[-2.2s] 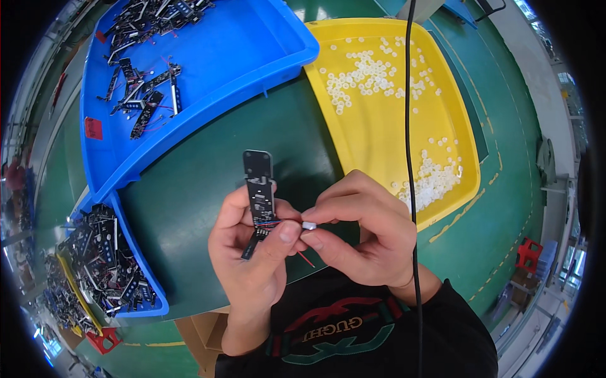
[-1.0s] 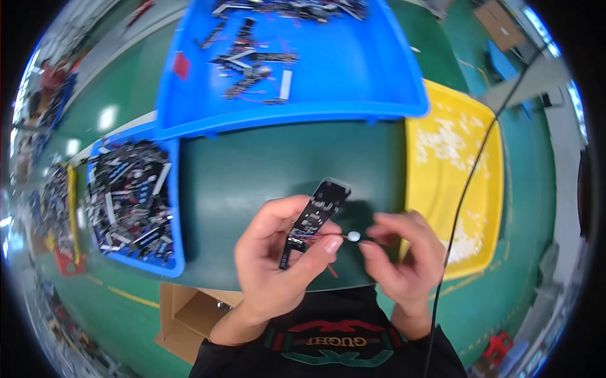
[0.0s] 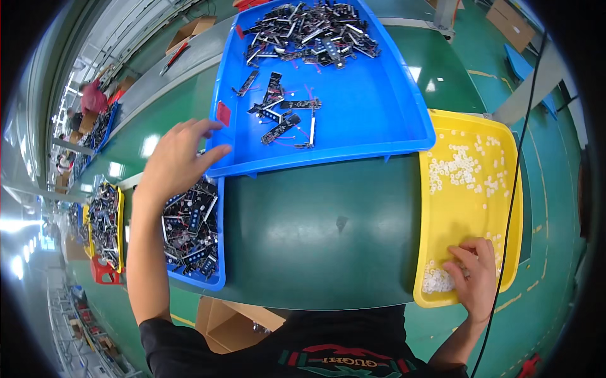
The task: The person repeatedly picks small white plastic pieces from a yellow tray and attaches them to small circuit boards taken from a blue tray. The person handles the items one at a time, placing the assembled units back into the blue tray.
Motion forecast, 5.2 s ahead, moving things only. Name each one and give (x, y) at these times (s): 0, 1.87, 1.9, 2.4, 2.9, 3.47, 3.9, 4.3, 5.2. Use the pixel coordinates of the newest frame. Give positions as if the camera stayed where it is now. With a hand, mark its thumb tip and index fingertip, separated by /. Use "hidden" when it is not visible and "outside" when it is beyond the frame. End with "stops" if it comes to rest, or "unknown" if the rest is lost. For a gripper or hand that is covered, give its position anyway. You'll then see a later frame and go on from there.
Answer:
black circuit board with wires: hidden (384, 238) (384, 238) (385, 246) (322, 242) hidden hidden hidden hidden
black circuit board with wires: hidden hidden hidden hidden hidden hidden hidden (268, 89) (362, 261)
small white plastic cap: hidden (408, 253) (408, 252) (403, 266) (343, 243) hidden hidden hidden hidden
left hand: (227, 155)/(220, 130) (391, 262)/(384, 234) (390, 262)/(384, 234) (386, 268)/(387, 240) (326, 250)/(312, 227) (126, 207)/(121, 197) (199, 137)/(197, 125) (274, 90)/(265, 81) (392, 270)/(389, 242)
right hand: (452, 267)/(457, 251) (409, 264)/(413, 243) (408, 265)/(413, 244) (396, 271)/(403, 258) (412, 259)/(427, 236) (449, 275)/(450, 254) (441, 277)/(447, 268) (441, 286)/(448, 279) (428, 267)/(437, 254)

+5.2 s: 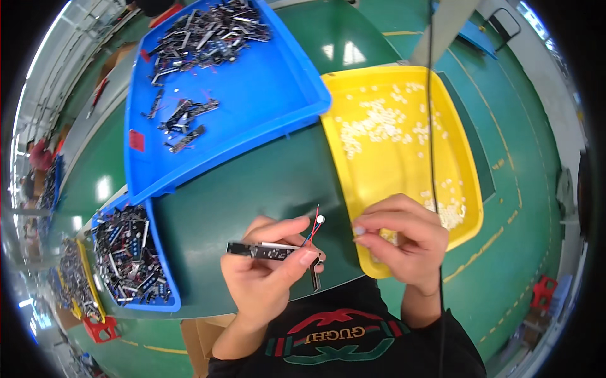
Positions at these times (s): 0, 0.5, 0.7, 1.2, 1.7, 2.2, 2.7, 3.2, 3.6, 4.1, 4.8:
black circuit board with wires: (270, 251) (276, 264) (272, 262) (278, 257) (85, 272) hidden hidden hidden hidden hidden hidden
black circuit board with wires: hidden hidden hidden hidden hidden hidden hidden (162, 99) (258, 246) (293, 281) (284, 281)
small white plastic cap: (359, 231) (341, 239) (338, 247) (342, 249) hidden hidden hidden hidden hidden hidden hidden
small white plastic cap: hidden hidden hidden hidden hidden hidden hidden hidden (358, 222) (316, 247) (323, 265)
left hand: (308, 254)/(295, 224) (327, 267)/(320, 247) (321, 269)/(315, 251) (324, 269)/(320, 253) (98, 273)/(88, 272) (83, 252)/(90, 265) (144, 136)/(136, 135) (168, 101)/(166, 100) (269, 247)/(274, 232) (307, 283)/(311, 275) (296, 283)/(301, 275)
right hand: (358, 238)/(361, 223) (340, 246)/(343, 230) (334, 252)/(336, 237) (334, 244)/(338, 231) (411, 229)/(403, 205) (397, 244)/(397, 232) (405, 225)/(404, 219) (396, 215)/(396, 205) (355, 224)/(356, 208) (328, 263)/(316, 240) (319, 271)/(317, 258)

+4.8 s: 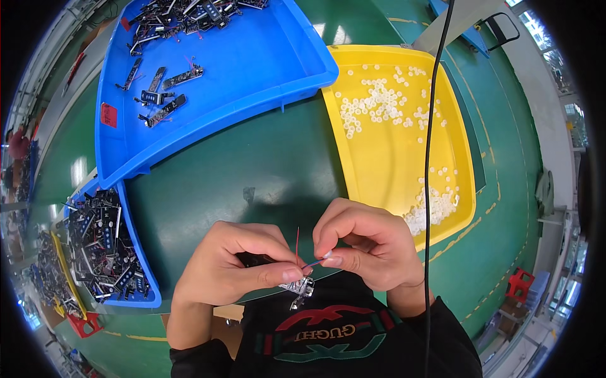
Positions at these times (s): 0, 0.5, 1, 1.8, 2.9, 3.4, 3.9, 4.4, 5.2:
black circuit board with wires: (282, 275) (156, 286) hidden hidden hidden hidden hidden hidden hidden
black circuit board with wires: (183, 78) (183, 78) (183, 78) (181, 79) (223, 223) (255, 221) (265, 231) (261, 252) (285, 275)
small white plastic cap: hidden hidden hidden hidden hidden hidden (341, 237) (322, 240) (335, 258)
left hand: (296, 276)/(301, 267) (166, 281)/(162, 269) (61, 261)/(63, 254) (185, 80)/(184, 66) (208, 222)/(239, 192) (289, 222)/(279, 208) (307, 228)/(298, 218) (307, 245)/(299, 240) (319, 265)/(318, 264)
right hand: (323, 262)/(321, 248) (377, 216)/(384, 178) (392, 223)/(386, 208) (377, 233)/(381, 224) (377, 231)/(381, 224) (381, 216)/(385, 205) (335, 248)/(340, 230) (321, 257)/(324, 242) (335, 266)/(331, 233)

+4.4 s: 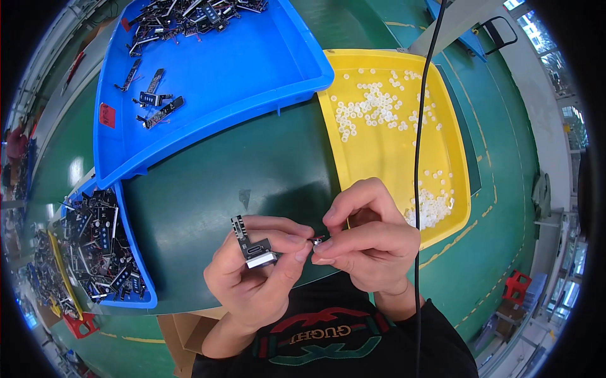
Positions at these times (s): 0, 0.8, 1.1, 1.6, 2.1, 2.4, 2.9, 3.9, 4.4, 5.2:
black circuit board with wires: (258, 253) (281, 276) (118, 259) hidden hidden hidden hidden hidden hidden hidden
black circuit board with wires: (164, 112) (164, 112) (164, 112) (164, 112) (164, 112) (164, 112) (145, 98) (280, 207) (280, 208) (277, 221)
small white plastic cap: (317, 242) (331, 260) (151, 233) hidden hidden hidden hidden hidden hidden hidden
left hand: (303, 247)/(295, 242) (315, 267)/(314, 265) (139, 252)/(127, 237) (79, 291)/(86, 290) (73, 258)/(68, 250) (138, 126)/(124, 125) (132, 113)/(129, 116) (266, 234)/(252, 201) (266, 232)/(248, 206) (288, 233)/(247, 216)
right hand: (316, 259)/(320, 244) (330, 268)/(326, 236) (416, 197)/(414, 194) (417, 182)/(408, 183) (382, 203)/(381, 197) (373, 233)/(369, 215) (383, 229)/(387, 225) (326, 229)/(323, 198) (317, 226)/(334, 201) (316, 225)/(341, 223)

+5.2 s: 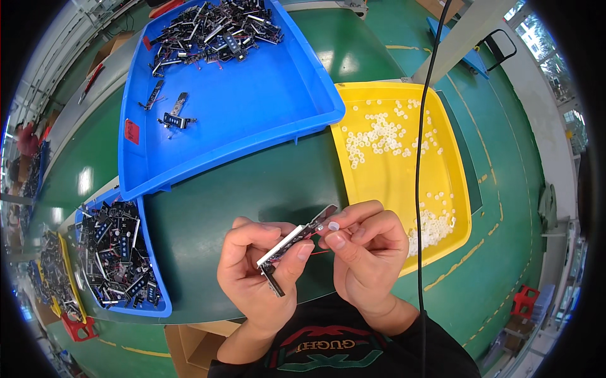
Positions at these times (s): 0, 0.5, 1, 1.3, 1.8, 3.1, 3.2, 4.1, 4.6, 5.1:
black circuit board with wires: (296, 237) (297, 241) (299, 243) (304, 243) (307, 247) hidden hidden hidden hidden hidden
black circuit board with wires: (175, 121) (175, 121) (175, 121) (175, 121) (175, 121) (175, 121) (175, 121) (175, 121) (153, 112) (251, 215)
small white plastic cap: (333, 226) (325, 237) (324, 243) (328, 250) (332, 264) hidden hidden hidden hidden hidden
left hand: (307, 246)/(272, 230) (315, 245)/(278, 227) (316, 250)/(282, 227) (318, 259)/(293, 226) (312, 262)/(291, 227) (99, 292)/(96, 296) (107, 287)/(103, 292) (135, 179)/(132, 166) (155, 122)/(154, 109) (253, 217)/(241, 193)
right hand: (330, 240)/(352, 238) (327, 247)/(346, 245) (324, 254)/(346, 257) (322, 258)/(339, 261) (321, 269)/(352, 268) (383, 222)/(378, 202) (387, 223)/(383, 209) (395, 236)/(398, 231) (402, 227)/(409, 222) (321, 243)/(321, 222)

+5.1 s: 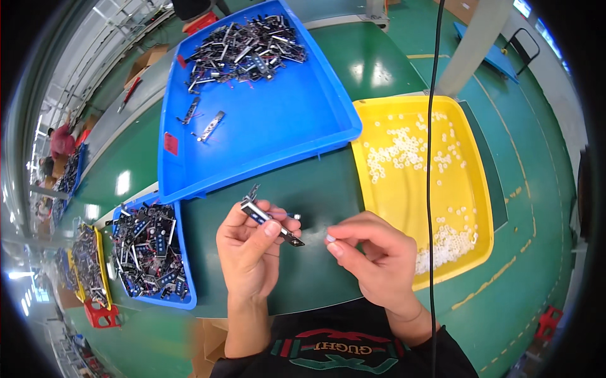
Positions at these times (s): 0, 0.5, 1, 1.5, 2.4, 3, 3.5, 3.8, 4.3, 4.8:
black circuit board with wires: (269, 222) (264, 245) (262, 258) (239, 260) hidden hidden hidden hidden hidden hidden
black circuit board with wires: (211, 127) (211, 127) (211, 127) (211, 127) (211, 127) (210, 126) (209, 147) (259, 244) (294, 255) (279, 254)
small white plastic cap: (330, 238) (320, 245) (309, 244) (267, 249) hidden hidden hidden hidden hidden hidden
small white plastic cap: hidden hidden hidden hidden hidden hidden hidden hidden (312, 237) (304, 250)
left hand: (270, 224)/(262, 203) (284, 237)/(263, 234) (294, 247)/(261, 257) (253, 253)/(225, 253) (114, 273)/(119, 275) (210, 132)/(201, 118) (219, 145)/(215, 145) (277, 249)/(268, 234) (308, 264)/(299, 249) (296, 264)/(291, 249)
right hand: (331, 251)/(330, 232) (319, 255)/(321, 239) (309, 252)/(311, 231) (320, 271)/(328, 240) (401, 259)/(397, 245) (413, 249)/(419, 246) (376, 252)/(381, 246) (334, 256)/(334, 241) (319, 244)/(313, 228) (309, 257)/(303, 245)

